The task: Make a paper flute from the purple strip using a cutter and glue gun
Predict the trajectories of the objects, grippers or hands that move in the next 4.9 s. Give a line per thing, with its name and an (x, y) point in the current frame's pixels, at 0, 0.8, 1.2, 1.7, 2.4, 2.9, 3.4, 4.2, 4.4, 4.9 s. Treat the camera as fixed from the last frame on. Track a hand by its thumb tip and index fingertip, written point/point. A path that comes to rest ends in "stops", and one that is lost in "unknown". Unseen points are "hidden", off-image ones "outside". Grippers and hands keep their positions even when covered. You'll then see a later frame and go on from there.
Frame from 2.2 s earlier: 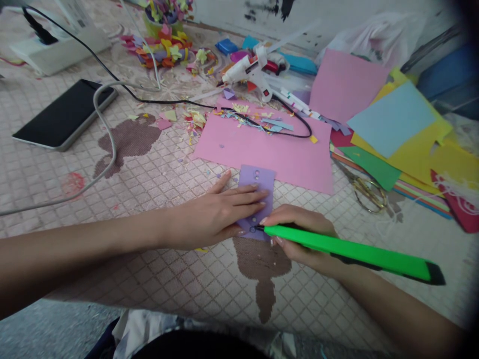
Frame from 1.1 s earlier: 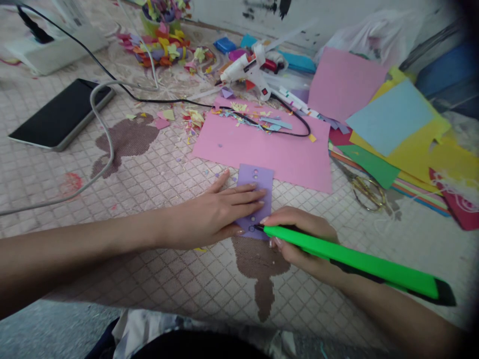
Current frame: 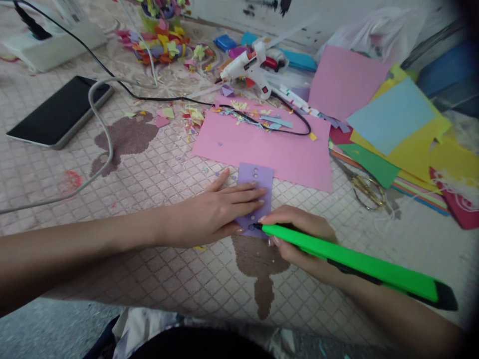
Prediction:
green and black box cutter: (353, 261) (356, 259) (356, 273) (357, 261) (354, 264) (366, 268) (368, 268) (367, 273) (377, 269) (404, 262)
left hand: (242, 224)/(268, 207) (242, 224)/(268, 207) (243, 225)/(269, 208) (242, 225)/(267, 206) (244, 225)/(267, 207) (250, 234)/(266, 207) (244, 232)/(268, 207) (246, 233)/(268, 206) (248, 236)/(266, 207) (237, 223)/(272, 202)
right hand: (276, 232)/(262, 226) (278, 232)/(265, 225) (276, 235)/(261, 230) (278, 234)/(267, 225) (276, 235)/(262, 226) (283, 236)/(272, 225) (285, 237)/(274, 226) (280, 236)/(269, 225) (289, 236)/(279, 222) (306, 231)/(300, 218)

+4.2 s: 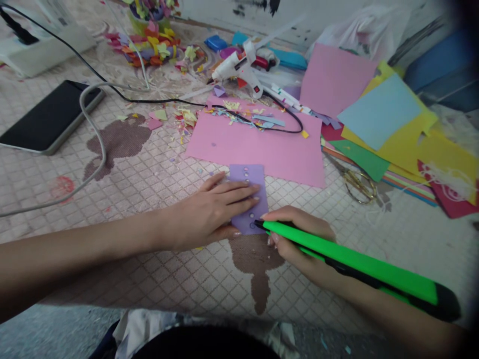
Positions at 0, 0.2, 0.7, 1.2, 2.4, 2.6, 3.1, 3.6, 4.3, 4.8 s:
purple paper strip with holes: (249, 199) (250, 199) (251, 199) (251, 202) (239, 211) stops
green and black box cutter: (355, 263) (364, 259) (389, 251) (401, 246) (355, 249) (352, 248) (350, 252) (351, 257) (349, 252) (350, 252)
left hand: (241, 230)/(262, 204) (243, 234)/(260, 205) (232, 221)/(266, 199) (243, 228)/(278, 204) (243, 224)/(259, 205) (242, 227)/(258, 208) stops
right hand: (274, 232)/(263, 222) (283, 232)/(272, 219) (298, 226)/(292, 214) (308, 219)/(300, 208) (280, 231)/(269, 220) (279, 230)/(269, 223) (277, 233)/(266, 224) stops

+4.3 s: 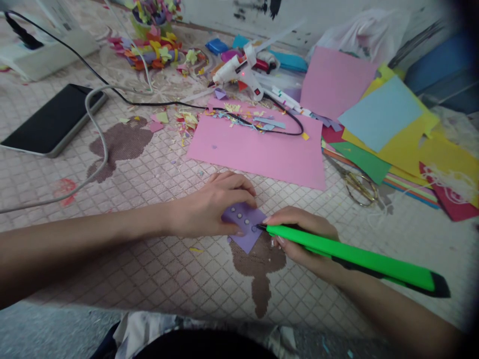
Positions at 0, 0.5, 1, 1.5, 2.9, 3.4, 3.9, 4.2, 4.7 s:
green and black box cutter: (351, 255) (351, 256) (351, 256) (350, 258) (345, 247) (349, 248) (349, 252) (348, 252) (353, 250)

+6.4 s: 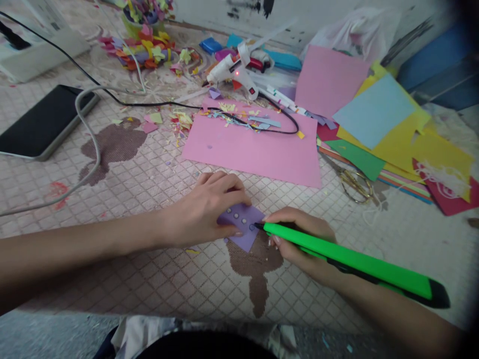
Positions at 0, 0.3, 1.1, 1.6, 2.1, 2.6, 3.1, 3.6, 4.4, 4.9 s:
green and black box cutter: (350, 259) (353, 258) (356, 257) (356, 269) (355, 260) (358, 257) (351, 260) (355, 257) (352, 255) (358, 248)
left hand: (238, 227)/(249, 209) (237, 227)/(249, 209) (240, 239)/(253, 208) stops
right hand: (275, 237)/(266, 226) (278, 235)/(268, 223) (279, 236)/(270, 223) (277, 236)/(269, 224) (278, 235)/(270, 222) (279, 234)/(271, 222) (277, 235)/(268, 224) (278, 236)/(269, 224) (279, 234)/(270, 223) (281, 231)/(273, 220)

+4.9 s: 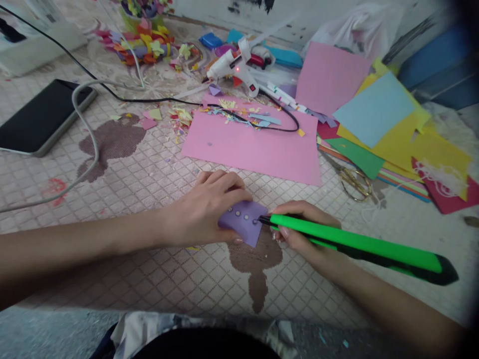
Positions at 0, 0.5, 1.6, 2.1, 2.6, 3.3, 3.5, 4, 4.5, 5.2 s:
purple paper strip with holes: (237, 215) (236, 216) (233, 218) (241, 205) (229, 199) (232, 204) (231, 204) (234, 215) stops
green and black box cutter: (356, 244) (355, 248) (364, 248) (364, 243) (354, 222) (354, 224) (353, 224) (348, 241) (347, 241) (340, 244)
left hand: (242, 237)/(251, 205) (241, 237)/(252, 205) (242, 237)/(251, 201) (244, 215)/(243, 200) (234, 204)/(243, 194) (239, 224)/(253, 192) (238, 222)/(253, 192) (243, 236)/(257, 203) (239, 227)/(257, 200) (242, 231)/(253, 201)
right hand: (280, 228)/(272, 217) (280, 228)/(272, 220) (287, 227)/(282, 214) (289, 223)/(285, 211) (292, 209)/(288, 198) (291, 210)/(287, 199) (289, 210)/(286, 201) (281, 223)/(274, 212) (279, 222)/(273, 210) (274, 223)/(266, 209)

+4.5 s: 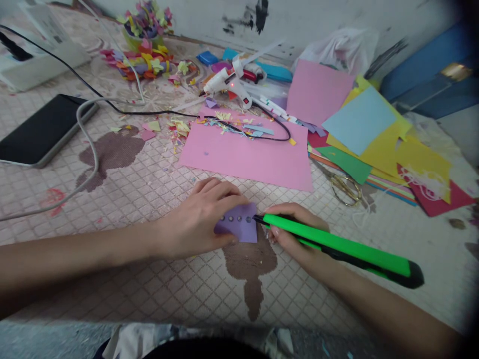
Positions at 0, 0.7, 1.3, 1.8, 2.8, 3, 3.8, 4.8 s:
green and black box cutter: (337, 245) (330, 248) (328, 247) (332, 242) (327, 244) (327, 247) (335, 243) (333, 248)

